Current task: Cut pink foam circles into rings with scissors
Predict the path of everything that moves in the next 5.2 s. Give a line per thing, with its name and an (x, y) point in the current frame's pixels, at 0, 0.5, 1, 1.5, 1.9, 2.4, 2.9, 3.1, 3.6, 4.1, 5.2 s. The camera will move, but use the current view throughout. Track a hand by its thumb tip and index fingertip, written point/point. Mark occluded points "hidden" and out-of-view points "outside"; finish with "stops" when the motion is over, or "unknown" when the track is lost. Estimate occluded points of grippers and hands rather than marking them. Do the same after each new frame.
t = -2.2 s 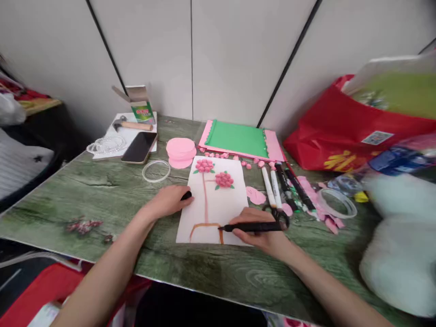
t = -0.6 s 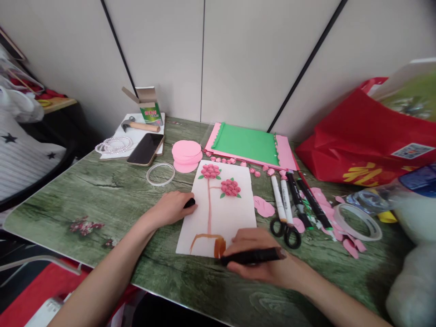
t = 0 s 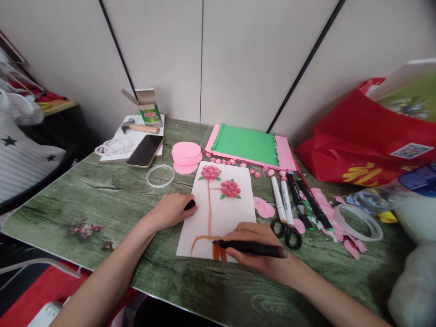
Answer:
black marker with brown ink: (252, 248) (248, 253) (246, 264) (247, 251) (243, 256) (240, 256) (236, 270) (235, 256) (235, 257) (231, 265) (228, 262)
right hand: (229, 250)/(222, 243) (227, 256)/(219, 246) (225, 271)/(216, 258) (223, 256)/(215, 246) (222, 257)/(212, 246) (219, 263)/(210, 249) (215, 272)/(205, 256) (214, 264)/(204, 251) (210, 268)/(201, 253) (210, 272)/(200, 257) (206, 269)/(196, 255)

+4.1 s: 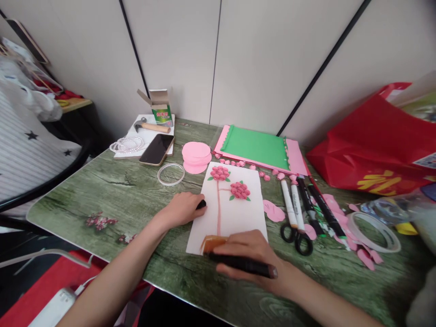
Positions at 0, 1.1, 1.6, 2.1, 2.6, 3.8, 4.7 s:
black marker with brown ink: (243, 264) (240, 261) (245, 229) (249, 230) (256, 249) (275, 254) (257, 241)
right hand: (222, 270)/(212, 254) (218, 266)/(208, 252) (229, 237)/(222, 233) (235, 241)/(226, 238) (235, 259)/(228, 250) (252, 261)/(243, 256) (237, 249)/(230, 242)

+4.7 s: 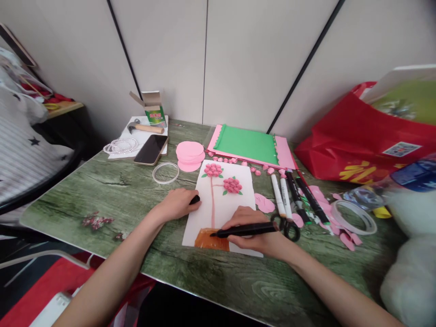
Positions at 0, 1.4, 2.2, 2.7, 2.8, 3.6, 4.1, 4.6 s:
white sheet with pink flower picture: (221, 205) (219, 207) (225, 214) (262, 65) (225, 33) (178, 85) (161, 104) (167, 105)
black marker with brown ink: (247, 230) (256, 228) (181, 183) (155, 138) (154, 138) (154, 145) (145, 143) (248, 210)
black marker cap: (195, 200) (219, 236) hidden hidden hidden hidden hidden hidden
left hand: (201, 203)/(193, 205) (215, 244)/(227, 217) (193, 200)/(190, 204) (172, 157)/(176, 160) (169, 155)/(173, 159) (163, 160)/(167, 160) (163, 159)/(165, 160) (238, 220)/(242, 206)
right hand: (228, 239)/(222, 233) (225, 234)/(226, 236) (255, 216)/(252, 214) (267, 111)/(270, 105) (225, 94)/(227, 88) unknown

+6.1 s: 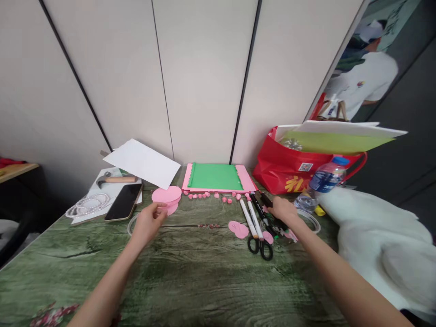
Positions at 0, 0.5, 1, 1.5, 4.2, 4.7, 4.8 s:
white sheet with pink flower picture: (144, 163) (144, 163) (144, 163) (144, 163) hidden (187, 142) (192, 167)
black marker with brown ink: (269, 203) (277, 200) (284, 209) hidden hidden hidden hidden
black marker with green ends: hidden hidden (270, 209) (266, 192) hidden hidden hidden
pair of white markers: (251, 219) (251, 219) (251, 219) (251, 219) (270, 194) stops
left hand: (170, 211)/(169, 208) (176, 212)/(176, 208) (187, 224)/(189, 217) (242, 233)/(242, 224) unknown
right hand: (268, 206)/(274, 205) (270, 206)/(274, 203) (261, 217)/(268, 216) (266, 200)/(257, 207) (269, 205)/(277, 196) (266, 203)/(273, 197) unknown

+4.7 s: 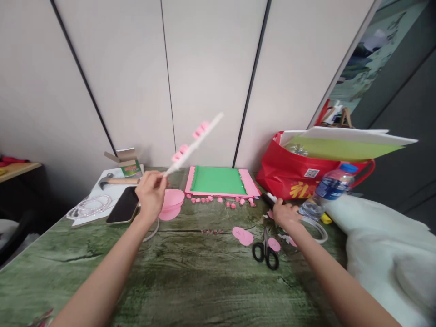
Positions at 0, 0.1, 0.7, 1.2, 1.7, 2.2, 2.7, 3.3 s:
white sheet with pink flower picture: (193, 145) (198, 171) (198, 188) (211, 195) (222, 207) (207, 201) (197, 191) (200, 168)
left hand: (167, 177)/(165, 177) (168, 186)/(168, 185) (176, 210)/(185, 205) (180, 221)/(178, 211) (185, 215)/(182, 232) (172, 211)/(174, 222) (163, 211)/(166, 219) (152, 211)/(155, 207)

